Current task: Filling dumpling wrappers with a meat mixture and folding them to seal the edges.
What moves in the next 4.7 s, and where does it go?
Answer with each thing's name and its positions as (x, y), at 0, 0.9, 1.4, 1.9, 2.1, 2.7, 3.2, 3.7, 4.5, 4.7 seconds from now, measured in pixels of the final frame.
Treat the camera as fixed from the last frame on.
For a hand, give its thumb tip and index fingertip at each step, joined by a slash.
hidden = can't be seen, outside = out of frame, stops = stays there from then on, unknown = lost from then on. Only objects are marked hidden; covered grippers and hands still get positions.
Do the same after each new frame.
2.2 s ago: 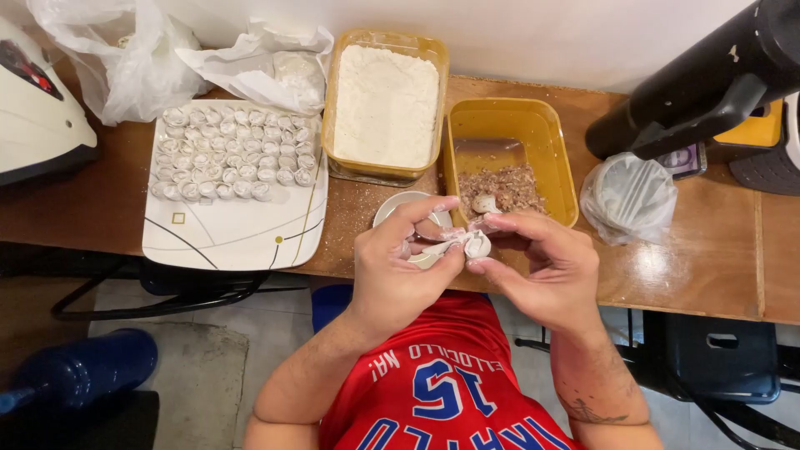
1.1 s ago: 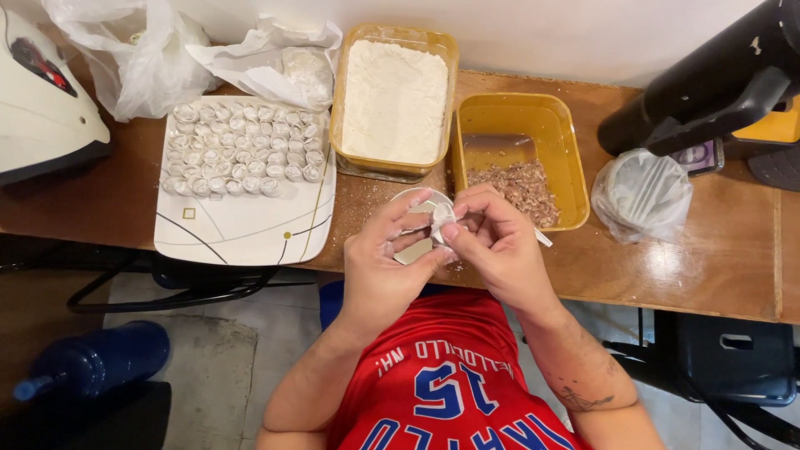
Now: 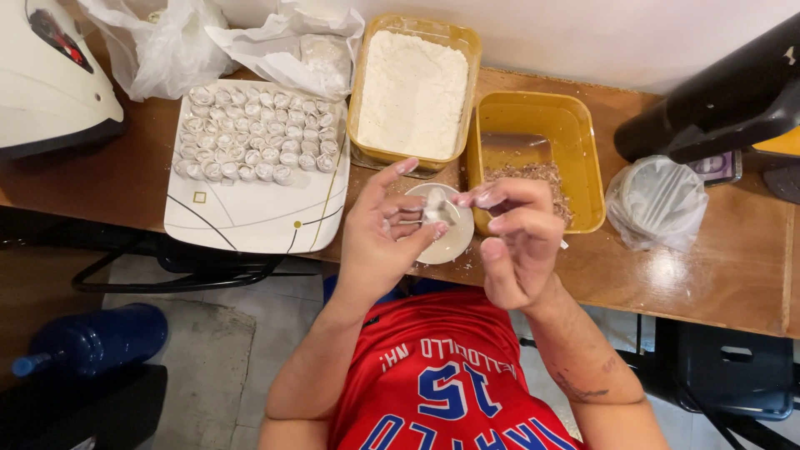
folded white dumpling: (436, 209) (383, 151) (354, 119) (252, 109) (358, 154) (453, 225) (458, 226) (458, 224) (458, 232) (460, 233)
right hand: (489, 238)/(496, 226) (532, 235)/(530, 215) (506, 234)/(496, 218) (408, 235)/(402, 219) (421, 227)/(413, 212) (498, 251)/(493, 221) (509, 245)/(505, 222) (504, 235)/(507, 215) (461, 250)/(486, 189) (464, 251)/(488, 191)

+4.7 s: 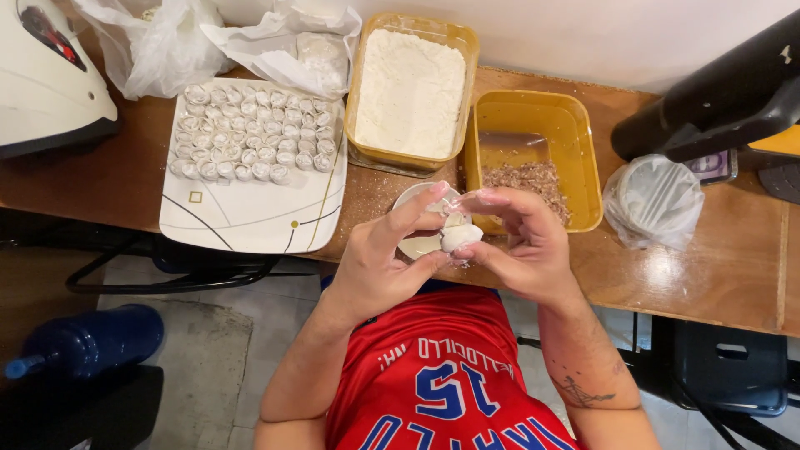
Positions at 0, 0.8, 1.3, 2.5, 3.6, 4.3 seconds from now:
folded white dumpling: (460, 234) (453, 234) (448, 226) (415, 121) hidden (425, 84)
left hand: (453, 254)/(441, 186) (447, 249)/(427, 174) (447, 245)/(432, 178) (409, 123)/(420, 117) (421, 83)/(421, 61) (420, 97)/(431, 78)
right hand: (463, 252)/(487, 192) (453, 250)/(462, 226) (453, 244)/(466, 213) (632, 255)/(633, 239) stops

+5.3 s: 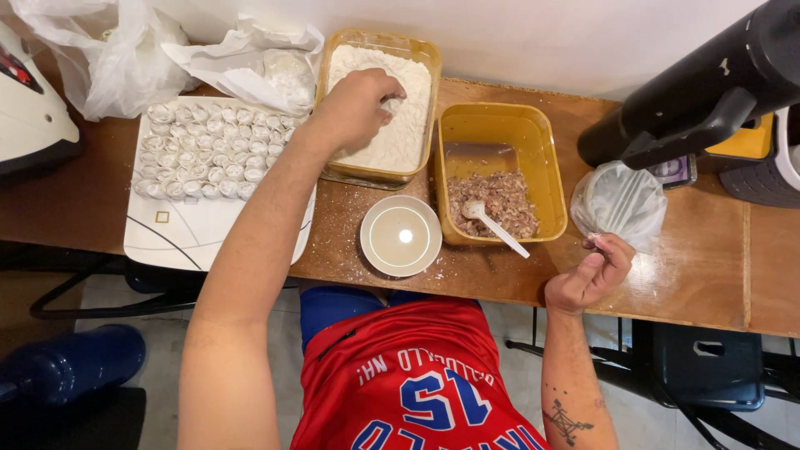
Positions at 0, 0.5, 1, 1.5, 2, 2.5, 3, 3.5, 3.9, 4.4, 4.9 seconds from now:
folded white dumpling: (392, 105) (374, 95) (269, 186) stops
left hand: (385, 117)/(399, 103) (370, 111)/(383, 97) (255, 200)/(267, 184) (255, 205)/(267, 191) (282, 83)/(274, 85) (271, 69)/(274, 57) (232, 64)/(246, 70) (233, 77)/(239, 74) (239, 71)/(244, 72) (239, 70)/(247, 67) (273, 62)/(259, 61)
right hand: (600, 255)/(597, 242) (598, 256)/(595, 243) (587, 255)/(584, 247) (583, 257)/(582, 249) (583, 257)/(582, 249) (580, 260)/(581, 253) (583, 258)/(582, 252) (583, 258)/(582, 250) (585, 258)/(584, 250) (589, 258)/(588, 250) (592, 259)/(592, 249)

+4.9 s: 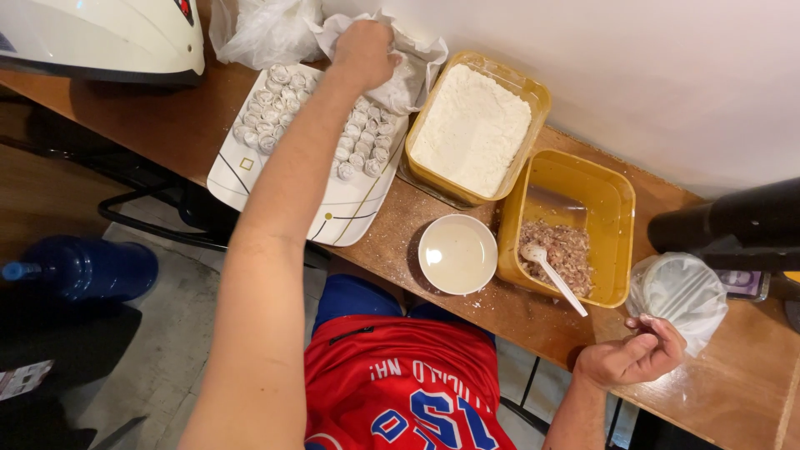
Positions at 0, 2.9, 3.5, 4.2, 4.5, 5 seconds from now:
left hand: (398, 59)/(387, 54) (462, 116)/(474, 78) outside (403, 62)/(398, 45) (384, 54)/(395, 46) (387, 50)/(391, 55)
right hand: (651, 337)/(652, 328) (664, 338)/(667, 328) (663, 335)/(669, 325) (660, 330)/(663, 320) stops

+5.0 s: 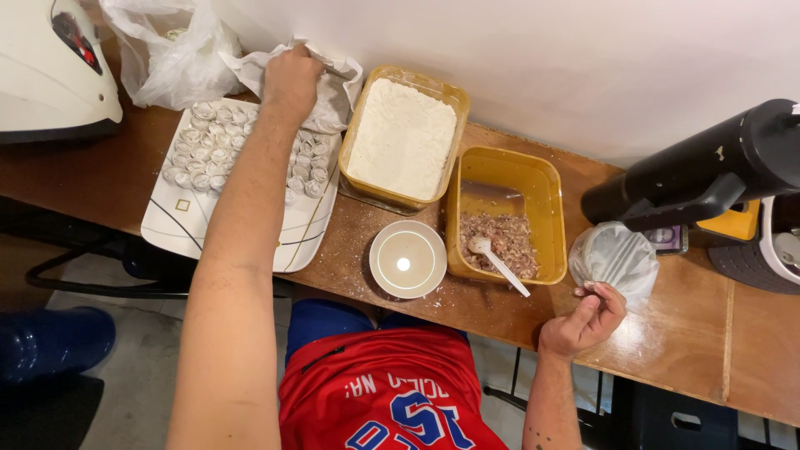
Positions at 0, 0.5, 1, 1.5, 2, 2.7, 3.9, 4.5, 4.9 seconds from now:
white plastic spoon: (498, 262) (498, 262) (498, 262) (498, 262) (498, 262) (498, 262) (498, 262) (525, 225) (518, 251)
square dumpling wrapper: hidden hidden (322, 73) (408, 122) (538, 204) (474, 221) (444, 210) (448, 229) (449, 228)
left hand: (308, 76)/(313, 80) (313, 93)/(323, 85) (330, 76)/(329, 74) (421, 97)/(427, 88) (497, 185)/(493, 158) (461, 201)/(464, 161) (431, 205)/(453, 175) (437, 222)/(451, 192) (436, 221)/(450, 190)
right hand: (596, 299)/(596, 289) (596, 298)/(597, 288) (598, 299)/(600, 289) (631, 258)/(633, 244) (538, 202)/(541, 195) (521, 208)/(512, 198) (507, 215)/(511, 182) (537, 226)/(528, 226) (533, 242)/(528, 252)

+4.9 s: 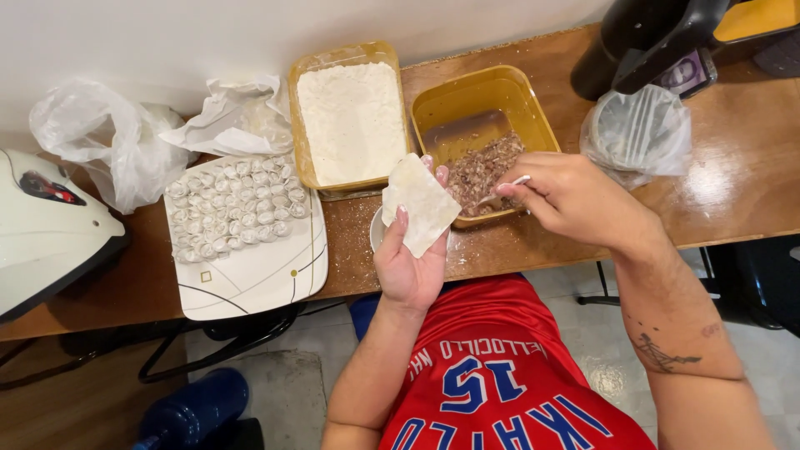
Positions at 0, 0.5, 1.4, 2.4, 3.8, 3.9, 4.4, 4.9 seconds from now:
white plastic spoon: (506, 189) (540, 148) (508, 186) (486, 224) (537, 158) (540, 154) (486, 237) (475, 245)
left hand: (399, 206)/(405, 165) (397, 210)/(402, 169) (401, 213)/(405, 171) (379, 199)/(409, 159) (377, 204)/(408, 169) (381, 208)/(413, 166) (378, 200)/(410, 163) (371, 205)/(410, 166)
right hand: (501, 184)/(503, 195) (560, 126)/(546, 141) (521, 156)/(514, 179) (509, 228)/(490, 228) (569, 124)/(548, 142) (573, 122)/(550, 138) (501, 254)/(479, 247) (494, 253)/(474, 253)

